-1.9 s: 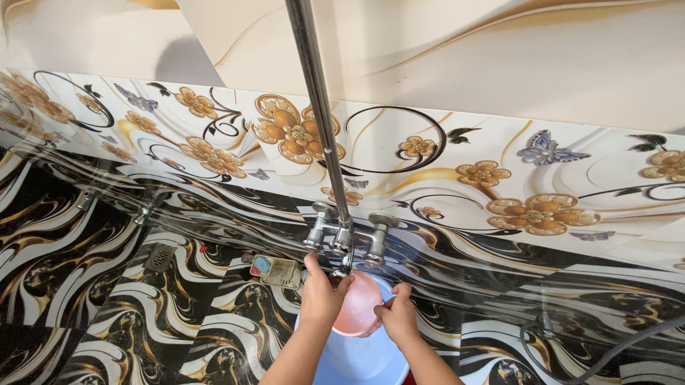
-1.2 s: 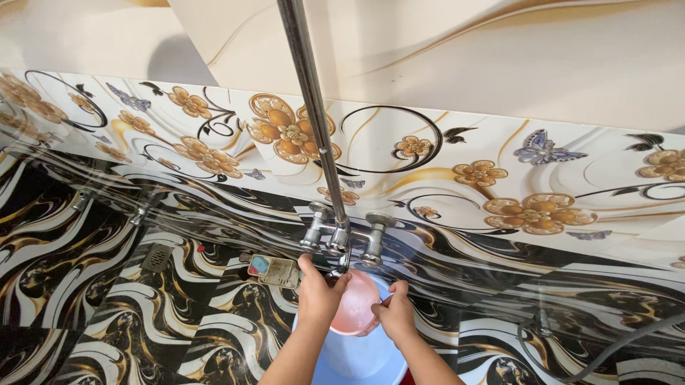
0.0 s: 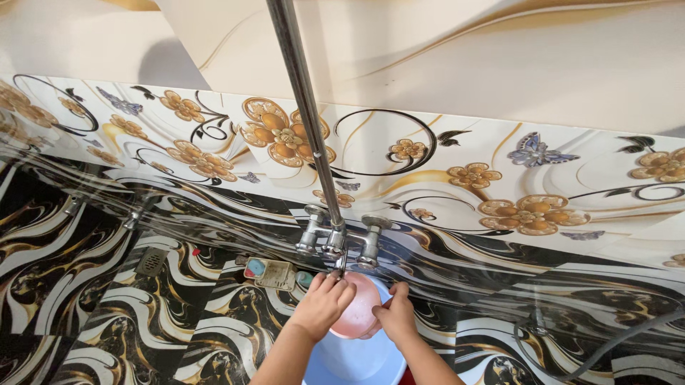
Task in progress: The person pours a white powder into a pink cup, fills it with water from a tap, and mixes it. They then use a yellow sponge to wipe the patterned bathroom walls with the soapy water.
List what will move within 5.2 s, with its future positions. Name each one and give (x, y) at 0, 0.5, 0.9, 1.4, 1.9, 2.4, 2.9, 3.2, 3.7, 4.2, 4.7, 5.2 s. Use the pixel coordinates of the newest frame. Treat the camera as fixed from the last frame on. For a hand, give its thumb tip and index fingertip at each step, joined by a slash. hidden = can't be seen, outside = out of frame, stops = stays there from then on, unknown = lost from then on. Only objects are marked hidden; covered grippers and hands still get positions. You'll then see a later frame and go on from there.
pink plastic mug: (356, 305) (354, 306) (359, 318) (366, 338) (392, 348) (452, 377) outside outside (526, 371) (445, 361) (460, 365) outside
round chrome tap knob: (335, 279) (333, 280) (335, 288) (329, 296) (324, 304) (318, 312) (331, 309) (335, 307) (334, 318) stops
left hand: (339, 302)/(351, 285) (346, 289)/(326, 259) (327, 288)/(330, 279) (340, 297)/(338, 273) (326, 303)/(333, 289) (406, 357)/(401, 347) (331, 319)/(347, 304) (335, 313)/(343, 304) (339, 304)/(327, 300) (332, 311)/(341, 291) (368, 327)/(346, 310) (511, 371)/(481, 344)
right hand: (376, 309)/(392, 292) (375, 312)/(391, 295) (383, 325)/(400, 308) (395, 346)/(414, 330) (424, 372)/(449, 361) outside outside outside outside outside/(520, 366) outside/(533, 378) outside

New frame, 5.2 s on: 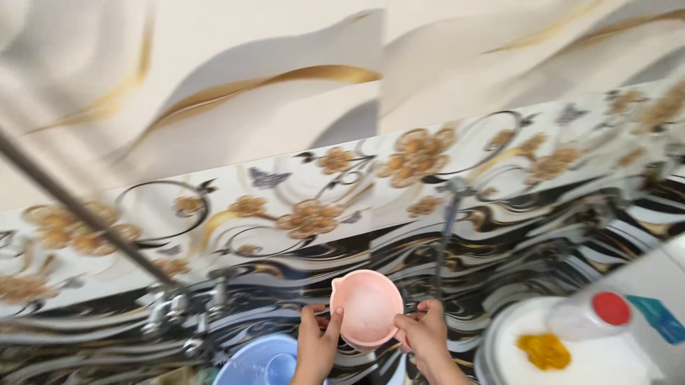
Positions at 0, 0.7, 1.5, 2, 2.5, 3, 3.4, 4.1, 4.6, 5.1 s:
pink plastic mug: (367, 309) (480, 276) (484, 275) (484, 277) (498, 290) (496, 283) (472, 287) (451, 282) (451, 288) (447, 290)
yellow scrubbing sponge: (544, 351) (544, 351) (544, 351) (544, 351) (544, 351) (544, 351) (544, 351) (506, 324) (515, 333) (510, 343)
left hand: (339, 311)/(322, 308) (480, 305)/(431, 264) (492, 297)/(441, 271) (471, 302)/(444, 267) (470, 305)/(465, 259) (464, 299)/(451, 247) (441, 295)/(432, 243) (425, 287)/(415, 248) (426, 291)/(418, 255) (421, 294)/(413, 256)
right hand: (398, 318)/(418, 305) (504, 301)/(534, 305) (499, 308)/(534, 316) (495, 311)/(524, 322) (531, 293)/(570, 274) (533, 297)/(568, 274) (528, 296)/(556, 278) (503, 339)/(520, 314) (498, 358)/(503, 316) (507, 342)/(545, 325)

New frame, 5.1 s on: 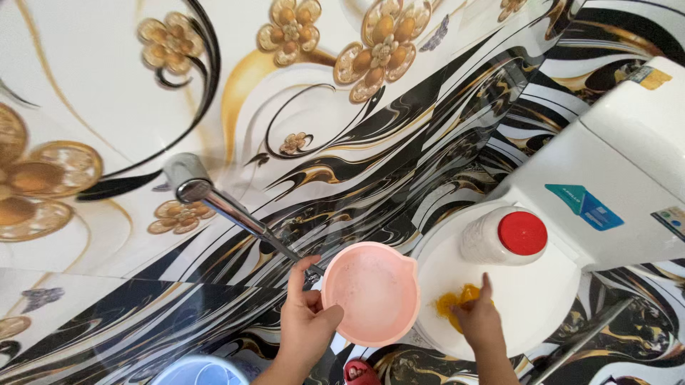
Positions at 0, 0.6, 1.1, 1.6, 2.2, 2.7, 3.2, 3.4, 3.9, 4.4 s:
pink plastic mug: (370, 294) (465, 267) (562, 255) outside hidden hidden hidden hidden hidden hidden
left hand: (336, 313)/(315, 257) (418, 294)/(371, 217) (498, 316)/(404, 200) outside/(230, 355) unknown
right hand: (456, 309)/(490, 277) outside (680, 283)/(598, 116) outside/(390, 368) unknown

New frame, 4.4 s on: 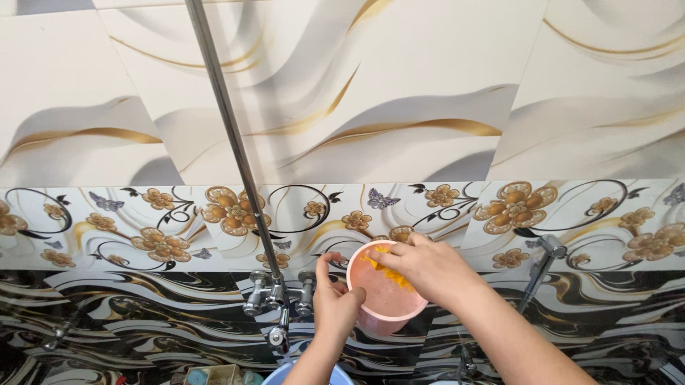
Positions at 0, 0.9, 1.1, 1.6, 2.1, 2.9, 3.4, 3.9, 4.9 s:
pink plastic mug: (387, 287) (360, 253) (361, 249) (365, 239) (360, 230) (342, 176) (324, 187) (329, 215) (318, 222)
yellow scrubbing sponge: (390, 265) (412, 108) (411, 67) (421, 104) (398, 116) (361, 53) (332, 44) (335, 163) (320, 90)
left hand: (356, 295)/(338, 259) (327, 258)/(273, 223) (328, 252)/(272, 219) (333, 246)/(278, 215) (329, 237)/(274, 210) (295, 179)/(234, 133) (274, 196)/(222, 144) (282, 221)/(239, 172) (272, 233)/(227, 184)
right hand: (406, 271)/(366, 252) (430, 120)/(412, 85) (420, 81)/(402, 53) (422, 114)/(398, 99) (394, 156)/(371, 117) (372, 88)/(339, 56) (342, 79)/(309, 51) (337, 192)/(322, 183) (327, 114)/(304, 94)

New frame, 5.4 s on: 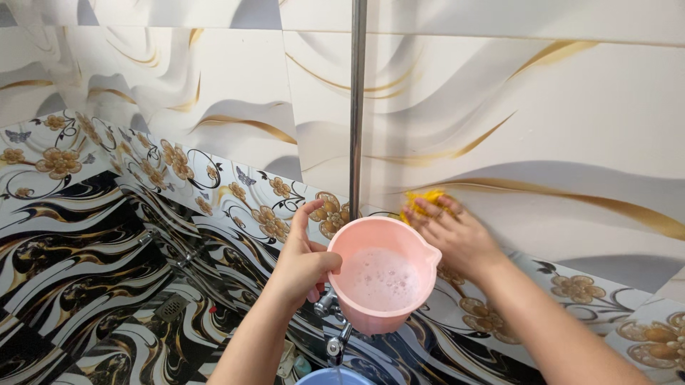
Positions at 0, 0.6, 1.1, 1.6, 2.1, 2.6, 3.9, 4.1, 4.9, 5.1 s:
pink plastic mug: (382, 272) (374, 288) (375, 287) (360, 283) (370, 285) (369, 285) (376, 290) (384, 291) (395, 311) (405, 311)
yellow scrubbing sponge: (425, 207) (393, 210) (413, 153) (385, 224) (424, 178) (397, 158) (467, 202) (529, 167) (565, 236) (614, 219)
left hand: (334, 265)/(316, 203) (327, 280)/(312, 220) (330, 278)/(315, 219) (315, 280)/(297, 222) (326, 279)/(311, 220) (324, 278)/(308, 222) (331, 280)/(320, 222) (339, 278)/(327, 231) (353, 291)/(345, 245) (364, 288)/(354, 247)
right hand: (427, 235)/(406, 207) (396, 238)/(382, 206) (410, 178)/(397, 154) (387, 256)/(371, 232) (421, 202)/(406, 176) (396, 187)/(386, 167) (475, 227)/(459, 205) (530, 192)/(507, 165) (582, 255)/(553, 226) (618, 250)/(591, 218)

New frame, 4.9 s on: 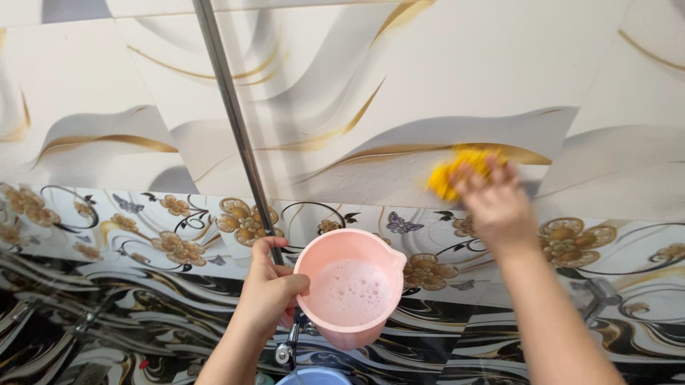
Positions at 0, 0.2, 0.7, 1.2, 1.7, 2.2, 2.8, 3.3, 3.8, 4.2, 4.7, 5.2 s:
pink plastic mug: (349, 286) (357, 283) (418, 282) (493, 271) (505, 276) (499, 280) (497, 282) (494, 280) (492, 279) (492, 277) (495, 273) (500, 269)
yellow scrubbing sponge: (463, 172) (493, 148) (485, 208) (663, 171) (527, 200) (656, 173) (659, 181) (544, 191) (597, 225) (647, 244) (581, 248) (671, 219)
left hand: (304, 283)/(283, 242) (314, 276)/(292, 240) (377, 273)/(350, 235) (458, 262)/(420, 227) (472, 269)/(430, 235) (465, 272)/(424, 239) (462, 273)/(424, 239) (461, 271)/(425, 238) (462, 267)/(427, 232) (461, 264)/(427, 229) (462, 260)/(431, 224) (466, 255)/(437, 218)
right hand: (479, 184)/(453, 167) (501, 172)/(478, 152) (495, 230)/(476, 208) (664, 190)/(650, 167) (542, 225)/(527, 203) (647, 197)/(641, 169) (656, 206)/(648, 177) (537, 216)/(532, 191) (593, 249)/(594, 221) (617, 258)/(617, 259) (562, 256)/(562, 262) (637, 235)/(636, 239)

